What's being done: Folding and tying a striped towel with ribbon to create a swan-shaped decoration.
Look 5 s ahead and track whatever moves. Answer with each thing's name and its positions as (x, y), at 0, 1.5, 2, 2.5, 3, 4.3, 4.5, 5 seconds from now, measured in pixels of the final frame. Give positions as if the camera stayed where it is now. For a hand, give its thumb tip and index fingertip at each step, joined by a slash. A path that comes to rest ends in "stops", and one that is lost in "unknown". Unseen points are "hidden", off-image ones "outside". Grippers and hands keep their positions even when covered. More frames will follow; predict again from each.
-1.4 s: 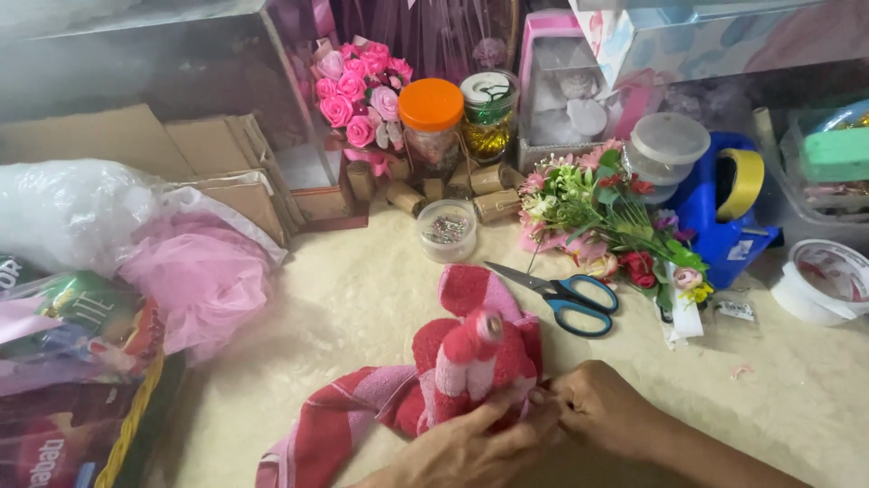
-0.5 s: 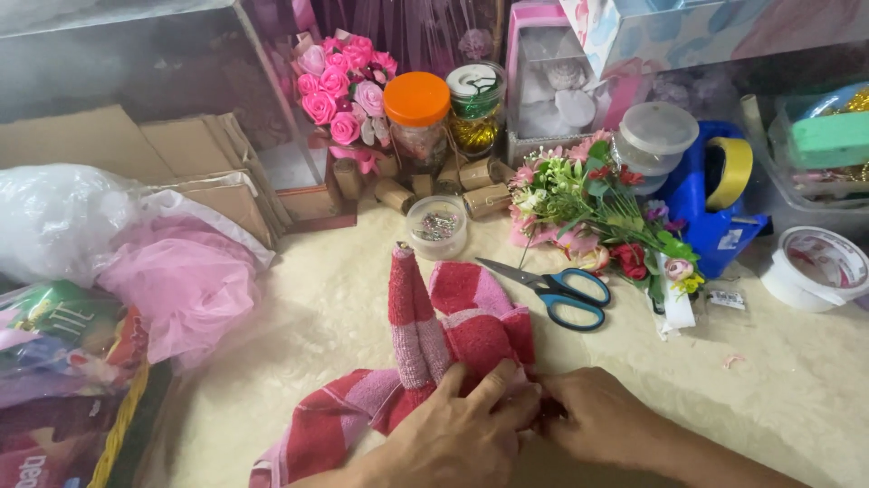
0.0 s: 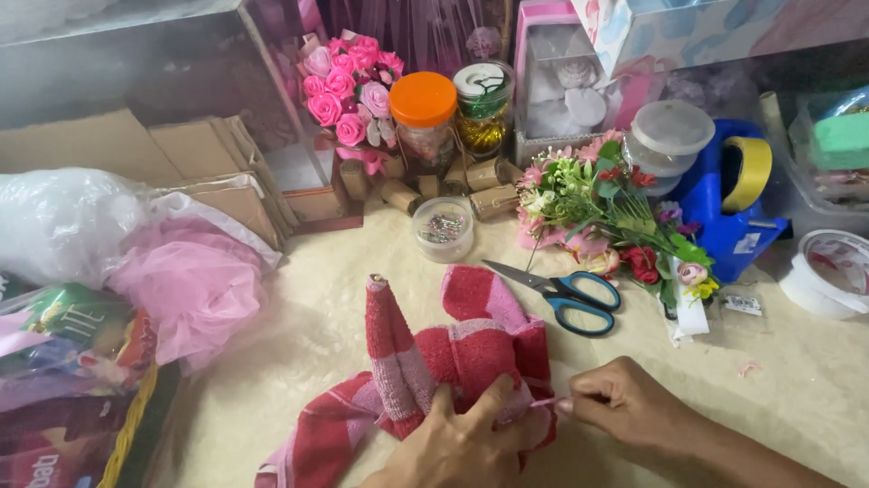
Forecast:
red and pink striped towel: (441, 369) (462, 380) (461, 389) (463, 389) (472, 394) (473, 391) (476, 392) (487, 387)
thin pink ribbon: (542, 403) hidden hidden (526, 444) (540, 458) outside (468, 483) (513, 487)
left hand: (517, 451)/(536, 426) (485, 477)/(519, 450) outside outside outside outside outside/(424, 480) (394, 379)/(408, 367)
right hand: (555, 400)/(613, 408) (530, 466)/(518, 452) (526, 474)/(528, 461) (545, 456)/(541, 452) outside outside/(469, 477) outside/(471, 485) outside

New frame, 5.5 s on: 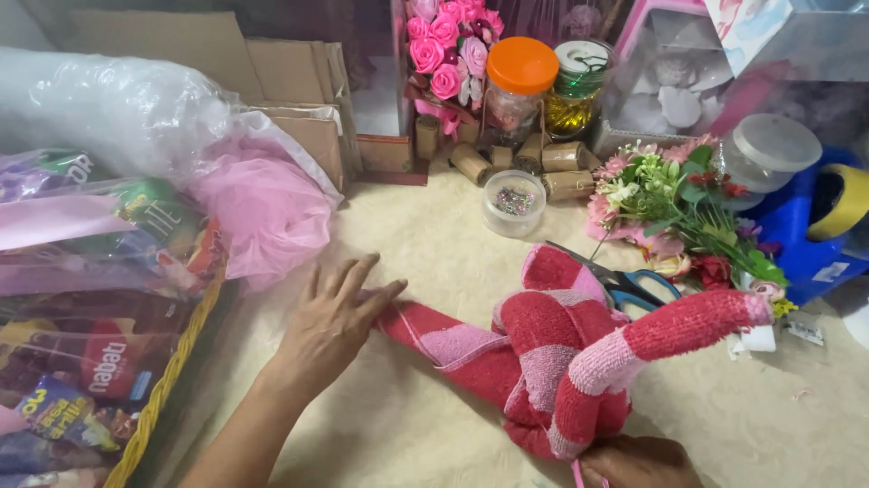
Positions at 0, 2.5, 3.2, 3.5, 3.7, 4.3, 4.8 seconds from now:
red and pink striped towel: (543, 363) (548, 350) (550, 380) (543, 369) (550, 362) (558, 357) (554, 350)
thin pink ribbon: (577, 472) hidden outside outside outside (590, 481) (595, 445)
left hand: (376, 318)/(405, 283) (566, 474)/(609, 446) (572, 459)/(558, 399) outside/(581, 399) (593, 460)/(588, 403) (595, 419)/(578, 369) (566, 435)/(569, 421)
right hand: (580, 482)/(593, 483) outside/(541, 472) outside/(537, 478) (544, 435)/(550, 402) outside/(548, 474) (561, 449)/(566, 471) (554, 442)/(585, 472)

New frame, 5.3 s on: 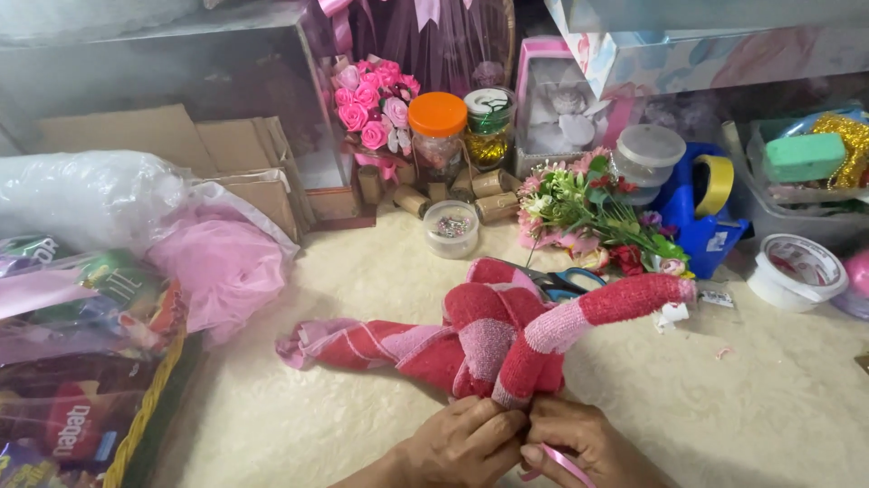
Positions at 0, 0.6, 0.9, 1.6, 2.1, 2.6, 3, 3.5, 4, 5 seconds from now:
red and pink striped towel: (492, 342) (489, 336) (496, 333) (501, 323) (500, 324) (494, 321) (490, 318) (489, 319) (482, 312) (477, 309)
thin pink ribbon: (559, 461) (580, 383) (570, 376) (571, 384) (571, 424) (536, 406) (520, 443) (510, 380) (539, 378) (533, 372)
left hand: (522, 442)/(522, 440) (536, 395)/(543, 387) (552, 395)/(554, 386) (531, 381)/(545, 376) (540, 419)/(554, 403) (537, 394)/(546, 390) (538, 401)/(550, 404) (545, 416)/(552, 414) (528, 398)/(539, 395) (521, 403)/(538, 394)
right hand: (521, 453)/(532, 471) (571, 441)/(551, 400) (582, 465)/(550, 451) (565, 473)/(562, 436) (521, 458)/(501, 460) (575, 394)/(555, 388) (549, 379)/(531, 382) (552, 392)/(529, 396) (547, 362)/(556, 371) (538, 375)/(545, 375)

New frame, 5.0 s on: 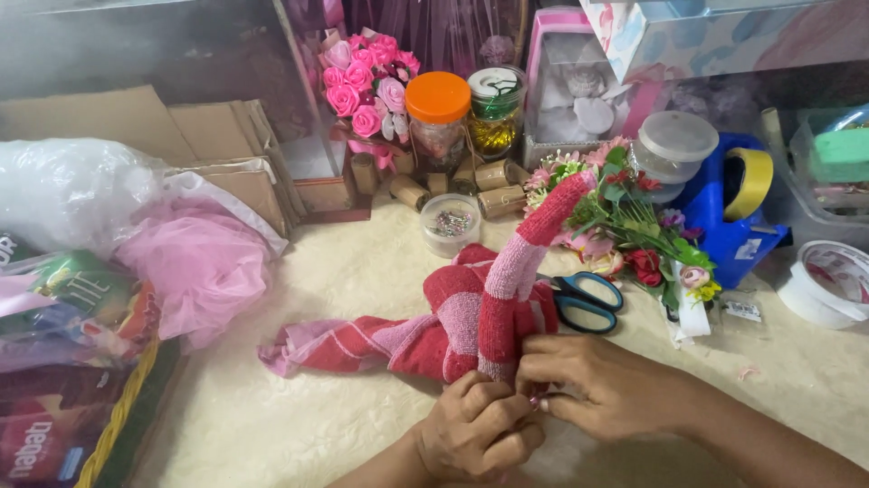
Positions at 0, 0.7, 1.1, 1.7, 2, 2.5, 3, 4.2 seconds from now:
red and pink striped towel: (472, 325) (469, 321) (469, 321) (465, 320) (463, 324) (457, 334) (459, 392) (448, 384)
thin pink ribbon: (534, 401) (530, 389) (543, 386) (505, 383) (491, 385) hidden hidden (512, 423)
left hand: (518, 441)/(538, 427) (514, 414)/(530, 408) (500, 416)/(525, 402) (490, 396)/(499, 381) (475, 396)/(487, 378) (520, 433)/(510, 431) (492, 442)/(518, 459) (490, 424)/(484, 427)
right hand: (539, 404)/(547, 405) (541, 384)/(561, 391) (558, 383)/(575, 394) (524, 386)/(547, 394) (519, 396)/(538, 402) (520, 387)/(544, 401) (542, 434)/(562, 455) (546, 398)/(553, 431)

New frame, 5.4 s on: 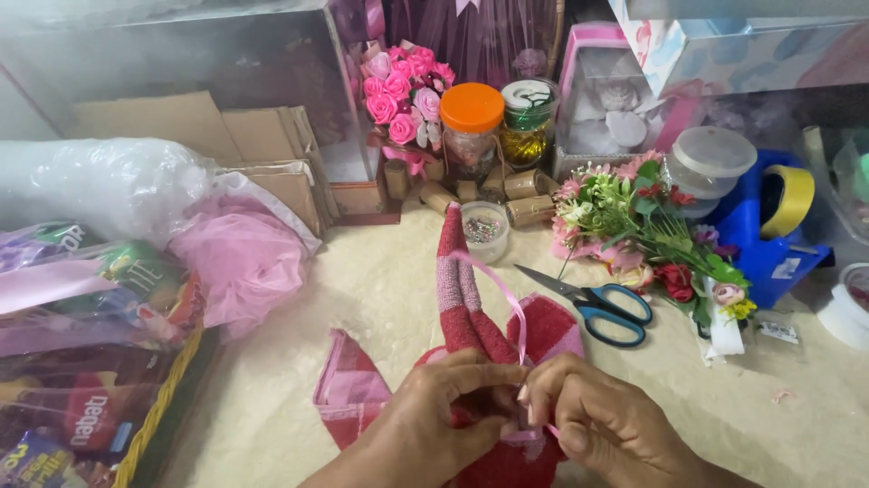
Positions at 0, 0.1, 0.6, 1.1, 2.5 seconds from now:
thin pink ribbon: (521, 355) (527, 433) (519, 411) (513, 446) (499, 429)
left hand: (515, 425)/(531, 384) (529, 426)/(528, 411) (507, 396)/(523, 397) (501, 415)/(520, 420) (473, 390)/(492, 402)
right hand: (568, 429)/(571, 449) (551, 422)/(555, 442) (536, 410)/(534, 421) (553, 435)/(533, 421) (512, 391)/(507, 395)

